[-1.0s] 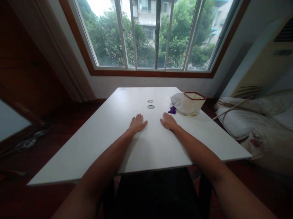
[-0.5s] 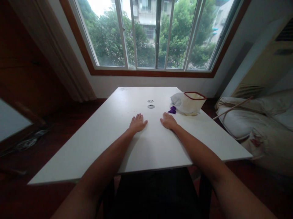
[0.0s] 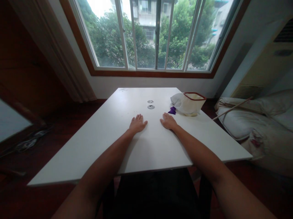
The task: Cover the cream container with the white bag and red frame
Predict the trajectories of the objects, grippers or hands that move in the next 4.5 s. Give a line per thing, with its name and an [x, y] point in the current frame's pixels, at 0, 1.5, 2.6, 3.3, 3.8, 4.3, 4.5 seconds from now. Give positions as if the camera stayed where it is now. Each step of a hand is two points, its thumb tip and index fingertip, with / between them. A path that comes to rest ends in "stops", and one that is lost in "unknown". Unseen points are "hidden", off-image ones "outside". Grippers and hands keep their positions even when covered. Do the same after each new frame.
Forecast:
cream plastic container: [193, 104] [190, 104] [155, 106] [151, 109] stops
red rectangular frame: [195, 97] [195, 97] [158, 100] [156, 106] [155, 106] stops
white plastic bag: [185, 107] [184, 105] [146, 108] stops
left hand: [146, 121]/[142, 116] [148, 118]/[144, 124] [149, 116]/[136, 99] [150, 125]/[141, 102] stops
right hand: [161, 119]/[163, 114] [191, 102]/[193, 98] [165, 111]/[165, 111] [164, 118]/[164, 116] [161, 113]/[159, 111] [157, 115]/[157, 115] [157, 114]/[157, 115]

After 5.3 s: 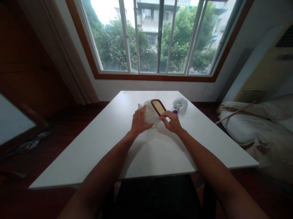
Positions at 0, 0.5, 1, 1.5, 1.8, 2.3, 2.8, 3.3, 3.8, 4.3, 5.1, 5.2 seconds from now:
cream plastic container: [152, 112] [154, 112] [155, 112] [154, 113] [152, 114] [155, 114] [163, 116] stops
red rectangular frame: [158, 108] [161, 107] [186, 104] [187, 115] [196, 118] stops
white plastic bag: [148, 113] [149, 113] [150, 113] [149, 113] [148, 113] [150, 114] [155, 111] [154, 115] [140, 103] [145, 112] [111, 91] [115, 102]
left hand: [153, 123]/[145, 105] [153, 123]/[146, 105] [153, 123]/[145, 105] [152, 122]/[141, 105] [153, 120]/[141, 107] [153, 123]/[145, 109] [153, 111]/[139, 93] [165, 106]/[168, 99] [127, 90]/[129, 89] [149, 112]/[147, 95] [117, 107]/[115, 109] [118, 114]/[113, 115]
right hand: [161, 117]/[160, 118] [166, 113]/[165, 115] [187, 105]/[187, 107] [184, 117]/[185, 117] [165, 124]/[163, 116] [165, 117]/[163, 114] [171, 108]/[169, 101] [171, 110]/[167, 101] [165, 113]/[162, 107] [164, 114]/[163, 108] [166, 112]/[166, 109] [165, 112]/[165, 109]

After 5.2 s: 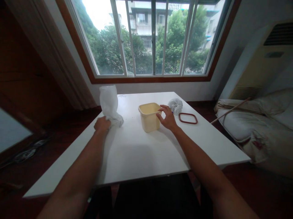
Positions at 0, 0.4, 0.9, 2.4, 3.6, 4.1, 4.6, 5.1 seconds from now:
cream plastic container: [150, 117] [150, 117] [150, 117] [145, 118] [138, 115] [138, 113] [138, 113] [136, 109]
white plastic bag: [110, 106] [120, 112] [115, 111] [112, 114] stops
white plastic bag: [175, 106] [175, 106] [175, 106] [175, 106] [168, 108] [164, 107] [163, 113] [151, 125]
small purple cloth: [170, 113] [170, 113] [170, 113] [170, 113] [161, 125] [163, 114] [164, 113] [166, 111]
left hand: [113, 118]/[109, 119] [124, 113]/[115, 106] [125, 113]/[119, 110] [149, 124]/[141, 112] [139, 117]/[126, 107] [138, 117]/[128, 108] [136, 116]/[128, 109] [148, 125]/[148, 124]
right hand: [158, 114]/[158, 111] [157, 114]/[158, 111] [158, 113]/[158, 110] [173, 111]/[173, 113] [174, 108]/[173, 103] [174, 111]/[173, 106] [171, 112]/[171, 105] [155, 120]/[154, 119]

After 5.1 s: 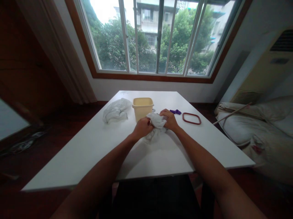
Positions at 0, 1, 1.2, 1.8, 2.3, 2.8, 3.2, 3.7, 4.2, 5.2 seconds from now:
left hand: [153, 124]/[153, 124] [153, 119]/[151, 120] [156, 124]/[156, 122] [155, 122]/[153, 126] [154, 124]/[154, 124] [147, 122]/[151, 122] [149, 124]/[148, 124] [153, 124]/[154, 119] [152, 118]/[151, 121] [139, 110]/[138, 112]
right hand: [161, 120]/[159, 119] [160, 120]/[159, 121] [159, 119]/[159, 120] [163, 116]/[161, 117] [159, 117]/[158, 118] [166, 113]/[165, 115] [158, 121]/[158, 121] [164, 116]/[164, 117] [168, 114]/[167, 115] [174, 113]/[171, 111]

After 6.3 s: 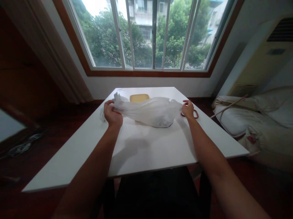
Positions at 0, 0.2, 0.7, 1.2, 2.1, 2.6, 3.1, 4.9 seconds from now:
cream plastic container: [139, 99] [139, 99] [139, 99] [139, 99] [139, 99] [139, 99] [139, 99] [138, 108]
white plastic bag: [151, 112] [154, 116] [158, 122] [165, 113] [157, 122] [153, 121] [152, 120] hidden
left hand: [111, 104]/[113, 103] [127, 106]/[134, 106] [152, 123]/[151, 120] [152, 125]/[154, 128] [151, 118]/[149, 120] [140, 109]/[139, 112] [137, 109]/[137, 108] [138, 111]/[127, 100]
right hand: [185, 106]/[183, 102] [181, 104]/[180, 101] [163, 113]/[163, 113] [176, 99]/[176, 103] [168, 120]/[167, 107] [168, 113]/[170, 100] [174, 107]/[170, 107] unknown

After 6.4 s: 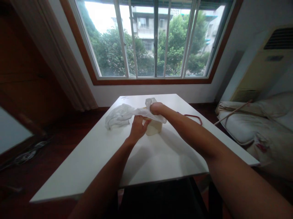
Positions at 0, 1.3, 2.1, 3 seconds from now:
white plastic bag: [149, 113] [153, 111] [153, 117] [153, 122]
left hand: [149, 120]/[147, 118] [135, 112]/[135, 112] [141, 131]/[142, 135] [145, 117]/[148, 118]
right hand: [152, 114]/[151, 111] [173, 103]/[171, 102] [173, 114]/[172, 114] [167, 108]/[166, 114]

